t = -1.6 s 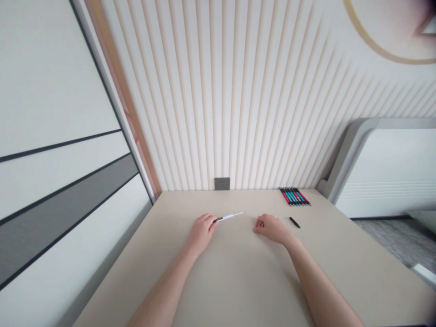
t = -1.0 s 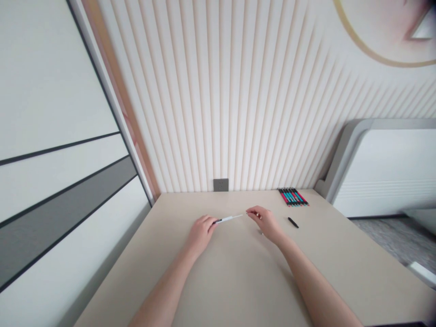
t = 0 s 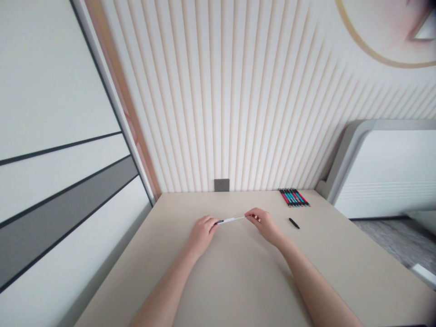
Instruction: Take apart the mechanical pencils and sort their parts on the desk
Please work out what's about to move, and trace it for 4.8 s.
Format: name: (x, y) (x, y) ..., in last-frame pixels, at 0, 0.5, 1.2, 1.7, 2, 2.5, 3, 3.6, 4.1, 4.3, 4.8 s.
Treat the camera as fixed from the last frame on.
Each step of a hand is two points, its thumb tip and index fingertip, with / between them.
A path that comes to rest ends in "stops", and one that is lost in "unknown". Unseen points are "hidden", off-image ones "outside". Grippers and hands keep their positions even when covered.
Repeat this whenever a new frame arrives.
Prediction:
black pencil grip section: (294, 223) (294, 223) (294, 223) (294, 223) (294, 223) (279, 216) (261, 208) (253, 209) (251, 209) (250, 209) (241, 213)
right hand: (248, 216)/(245, 218) (245, 219)/(240, 214) (263, 231)/(258, 228) (258, 223)/(255, 225) (272, 214)/(267, 210) (292, 220)/(291, 220) (264, 202)/(261, 206) (258, 206)/(255, 207) (256, 207)/(252, 207) (255, 207)/(251, 209) (248, 212)/(244, 213)

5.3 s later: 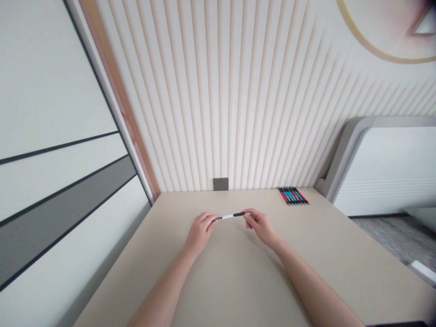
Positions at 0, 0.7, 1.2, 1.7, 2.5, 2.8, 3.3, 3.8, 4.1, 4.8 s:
right hand: (245, 215)/(242, 215) (247, 214)/(243, 212) (246, 215)/(244, 221) (247, 216)/(246, 224) (244, 220)/(242, 217) (244, 218)/(244, 229) (244, 219)/(243, 221) (251, 209)/(247, 218) (249, 212)/(243, 211) (253, 208)/(246, 206)

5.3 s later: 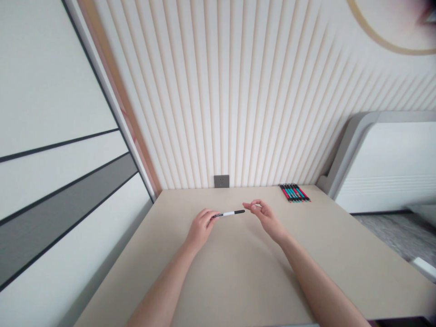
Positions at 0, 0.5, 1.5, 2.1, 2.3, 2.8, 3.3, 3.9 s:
right hand: (254, 206)/(252, 206) (247, 213)/(247, 211) (247, 212)/(248, 227) (246, 215)/(245, 222) (248, 211)/(248, 229) (246, 215)/(246, 220) (246, 215)/(244, 215) (247, 215)/(244, 215)

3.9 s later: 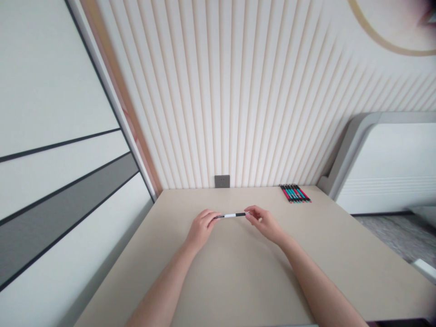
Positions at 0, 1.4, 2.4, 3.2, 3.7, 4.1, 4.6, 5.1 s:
white mechanical pencil: (230, 215) (225, 216) (231, 230) (233, 235) (232, 235) (230, 230) (231, 225) (261, 198)
black pencil grip section: (240, 214) (235, 222) (231, 248) (233, 248) (233, 248) (229, 244) (237, 226) hidden
left hand: (218, 218)/(222, 216) (214, 213)/(210, 202) (233, 230)/(233, 219) (235, 231)/(236, 221) (234, 231)/(236, 221) (233, 227)/(234, 220) (229, 226)/(231, 226) (226, 225)/(231, 226)
right hand: (247, 215)/(245, 215) (239, 228)/(242, 236) (230, 238)/(232, 209) (231, 237)/(230, 214) (231, 236)/(230, 213) (231, 234)/(233, 207) (235, 228)/(229, 222) (266, 204)/(263, 200)

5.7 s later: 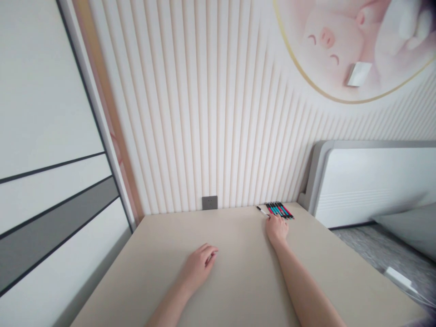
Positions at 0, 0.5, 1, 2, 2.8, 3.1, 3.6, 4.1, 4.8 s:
left hand: (214, 255)/(220, 254) (215, 256)/(219, 258) (216, 254)/(219, 257) (216, 255)/(219, 258) (216, 255)/(219, 259) (216, 256)/(219, 260) (215, 257)/(219, 262) (196, 253)/(201, 245) (196, 252)/(201, 246)
right hand: (271, 218)/(270, 217) (274, 219)/(274, 220) (276, 222)/(276, 226) (275, 220)/(274, 224) (277, 221)/(278, 225) (277, 222)/(277, 226) (262, 220)/(260, 221) (220, 250)/(213, 247) (220, 249)/(214, 248)

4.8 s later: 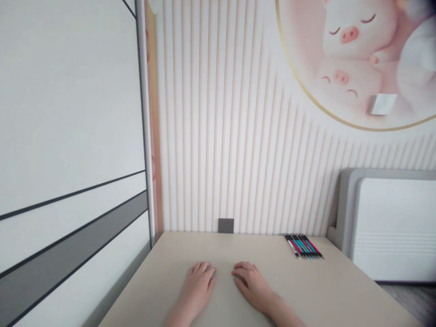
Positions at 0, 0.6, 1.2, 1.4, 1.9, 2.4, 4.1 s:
bunch of colored mechanical pencils: (305, 246) (305, 246) (305, 246) (305, 246) (305, 246) (305, 246) (234, 274)
left hand: (212, 278)/(217, 272) (214, 276)/(218, 270) (214, 276)/(217, 270) (214, 276)/(218, 269) (214, 275)/(218, 269) (214, 276)/(218, 269) (228, 284)/(228, 259)
right hand: (238, 279)/(231, 277) (239, 279)/(233, 275) (239, 279)/(233, 275) (239, 279)/(233, 275) (239, 277)/(234, 274) (286, 249)/(294, 242) (241, 285)/(233, 270)

